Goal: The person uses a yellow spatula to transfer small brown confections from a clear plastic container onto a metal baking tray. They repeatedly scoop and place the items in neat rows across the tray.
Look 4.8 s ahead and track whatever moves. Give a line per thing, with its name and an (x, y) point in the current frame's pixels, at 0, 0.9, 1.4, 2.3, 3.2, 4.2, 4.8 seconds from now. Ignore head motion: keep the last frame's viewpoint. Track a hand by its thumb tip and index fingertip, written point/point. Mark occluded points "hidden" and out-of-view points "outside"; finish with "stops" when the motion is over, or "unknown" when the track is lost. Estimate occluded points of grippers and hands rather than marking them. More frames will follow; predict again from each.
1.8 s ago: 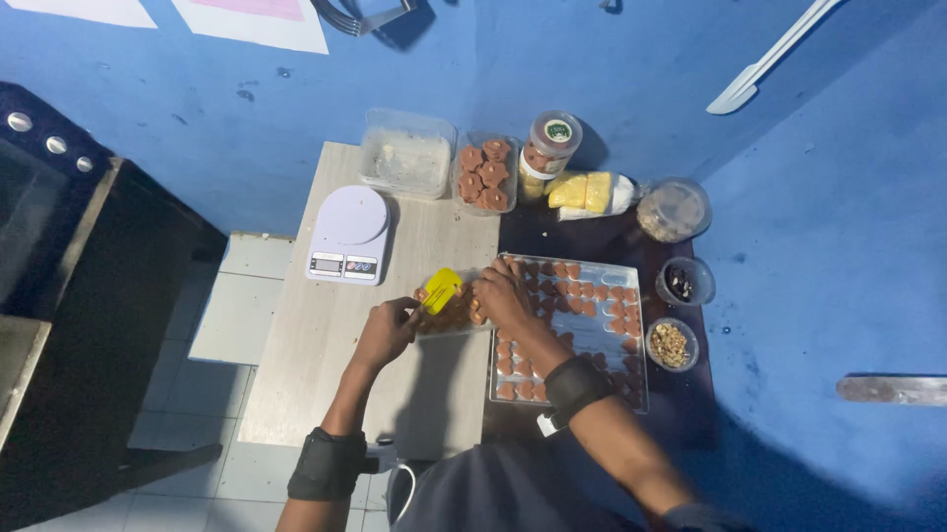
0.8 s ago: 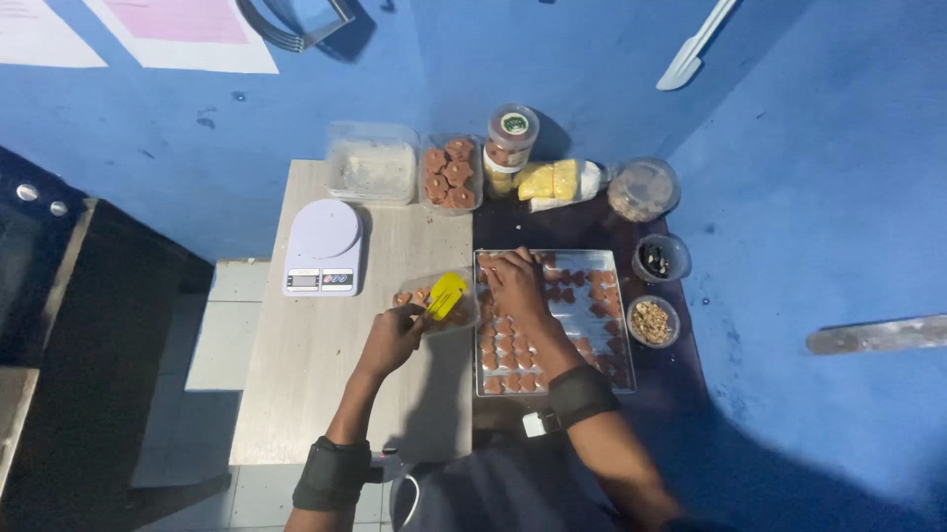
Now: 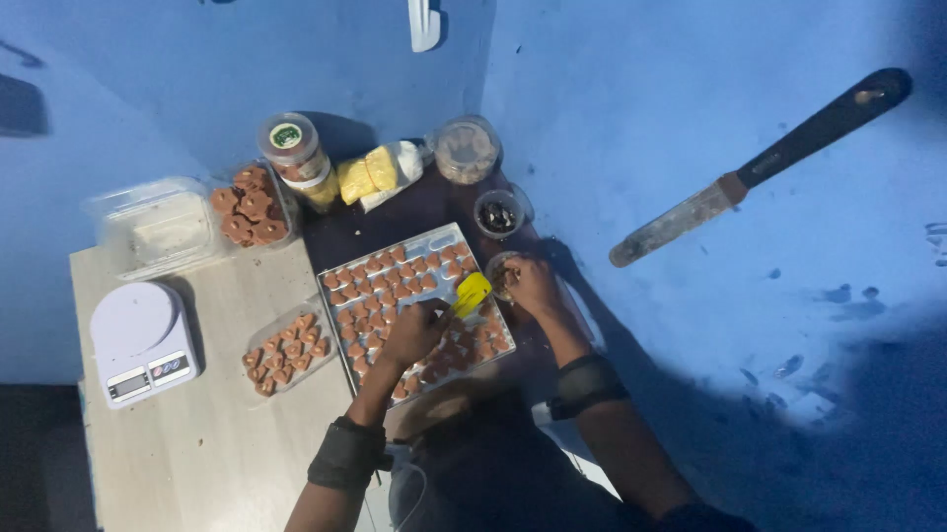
yellow spatula: (471, 293) (478, 292) (461, 293) (417, 315) (416, 315) (433, 308) (349, 340)
brown heart-shaped cookie: (429, 282) (429, 282) (429, 282) (429, 282) (429, 282) (433, 287) (360, 312)
left hand: (450, 314)/(448, 307) (467, 313)/(464, 313) (452, 317)/(452, 320) (408, 339)/(406, 336) (405, 337)/(403, 336) (424, 325)/(424, 327) (347, 363)/(345, 362)
right hand: (508, 272)/(505, 263) (505, 268)/(506, 267) (482, 259)/(481, 254) (430, 283)/(435, 281) (444, 279)/(423, 273) (442, 296)/(423, 284) (351, 331)/(338, 316)

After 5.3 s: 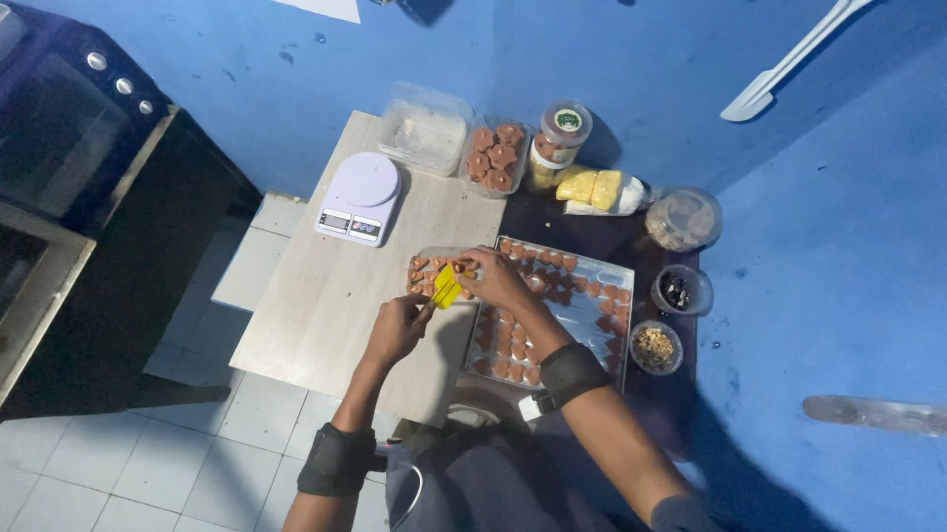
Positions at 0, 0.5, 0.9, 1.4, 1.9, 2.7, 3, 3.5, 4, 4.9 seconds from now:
yellow spatula: (445, 287) (427, 274) (423, 267) (426, 267) (428, 267) (426, 265) (434, 271) (538, 301) (630, 346) (631, 349)
left hand: (433, 304)/(430, 304) (410, 291)/(409, 293) (405, 285)/(404, 288) (407, 285)/(407, 286) (408, 283)/(409, 284) (407, 282)/(407, 282) (415, 286)/(415, 285) (515, 314)/(513, 310) (606, 353)/(601, 350) (609, 360)/(602, 356)
right hand: (456, 277)/(456, 260) (452, 267)/(453, 254) (456, 272)/(456, 260) (457, 274)/(457, 262) (457, 269)/(458, 261) (459, 270)/(458, 265) (468, 260)/(470, 258) (580, 291)/(583, 284) (661, 353)/(665, 334) (656, 348)/(657, 334)

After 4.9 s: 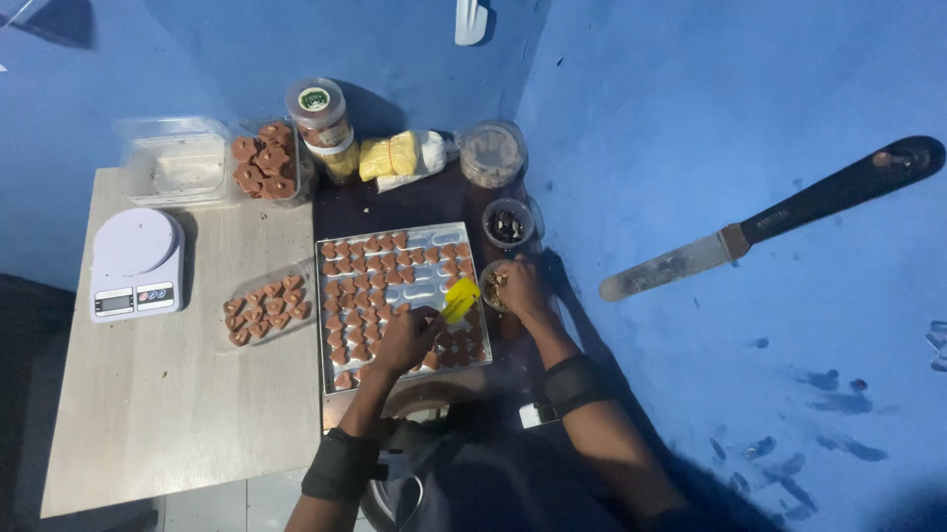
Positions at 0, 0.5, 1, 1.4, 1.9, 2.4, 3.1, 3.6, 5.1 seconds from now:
yellow spatula: (460, 299) (440, 303) (390, 306) (355, 315) (344, 316) (346, 316) (346, 317) (350, 315) (340, 311)
brown heart-shaped cookie: hidden hidden hidden hidden hidden hidden hidden (379, 306) (353, 292)
left hand: (442, 318)/(440, 317) (420, 324)/(419, 320) (371, 330)/(371, 326) (336, 336)/(338, 334) (325, 339)/(326, 337) (328, 338)/(329, 337) (329, 339)/(330, 337) (329, 337)/(333, 334) (325, 330)/(328, 331)
right hand: (502, 284)/(498, 271) (508, 266)/(501, 263) (448, 277)/(442, 272) (400, 306)/(396, 297) (394, 306)/(389, 305) (391, 311)/(389, 305) (392, 307)/(388, 296) (380, 317)/(380, 304) (358, 305)/(343, 287)

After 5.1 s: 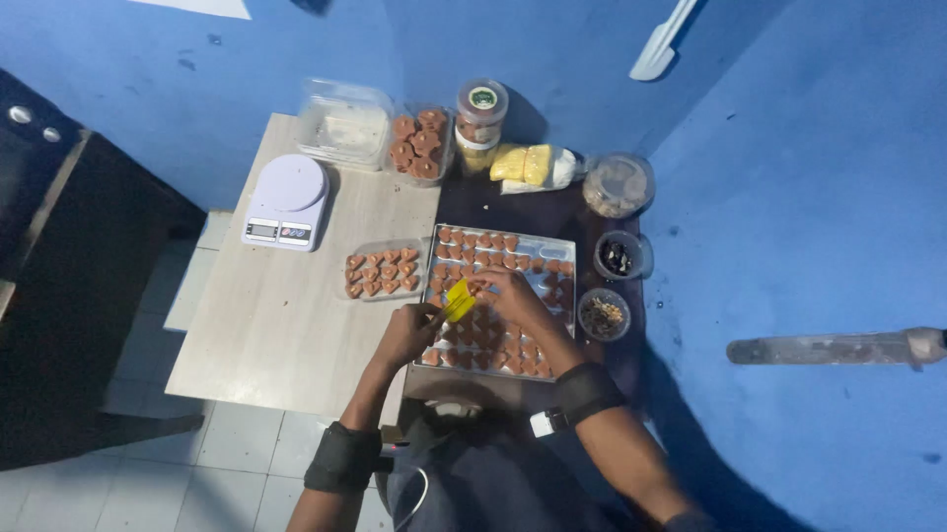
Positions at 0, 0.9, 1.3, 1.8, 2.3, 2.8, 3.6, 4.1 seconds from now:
yellow spatula: (459, 300) (334, 275) (327, 266) (334, 259) (334, 260) (333, 264) (413, 276) (541, 299)
brown heart-shaped cookie: (475, 287) (360, 261) hidden hidden hidden hidden hidden hidden
left hand: (442, 314)/(442, 315) (316, 296)/(319, 298) (306, 288)/(309, 287) (312, 279)/(318, 280) (311, 282)/(316, 282) (311, 285)/(316, 284) (389, 293)/(391, 292) (513, 311)/(512, 307)
right hand: (477, 300)/(468, 280) (366, 263)/(366, 254) (372, 263)/(370, 254) (373, 268)/(374, 259) (376, 261)/(375, 261) (375, 266)/(372, 263) (447, 274)/(448, 268) (590, 303)/(590, 298)

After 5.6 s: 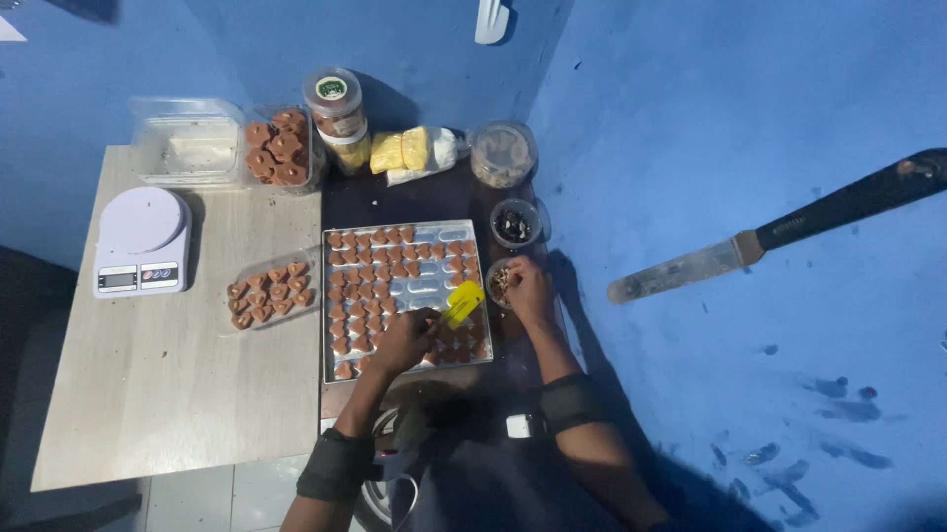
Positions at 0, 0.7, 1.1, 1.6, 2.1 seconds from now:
yellow spatula: (463, 301) (429, 302) (431, 301) (429, 303) (419, 309)
left hand: (440, 324)/(442, 319) (414, 321)/(412, 319) (414, 319)/(415, 317) (414, 322)/(411, 321) (406, 333)/(405, 331)
right hand: (513, 269)/(511, 263) (458, 277)/(452, 272) (456, 274)/(446, 258) (452, 277)/(453, 275) (445, 284)/(444, 280)

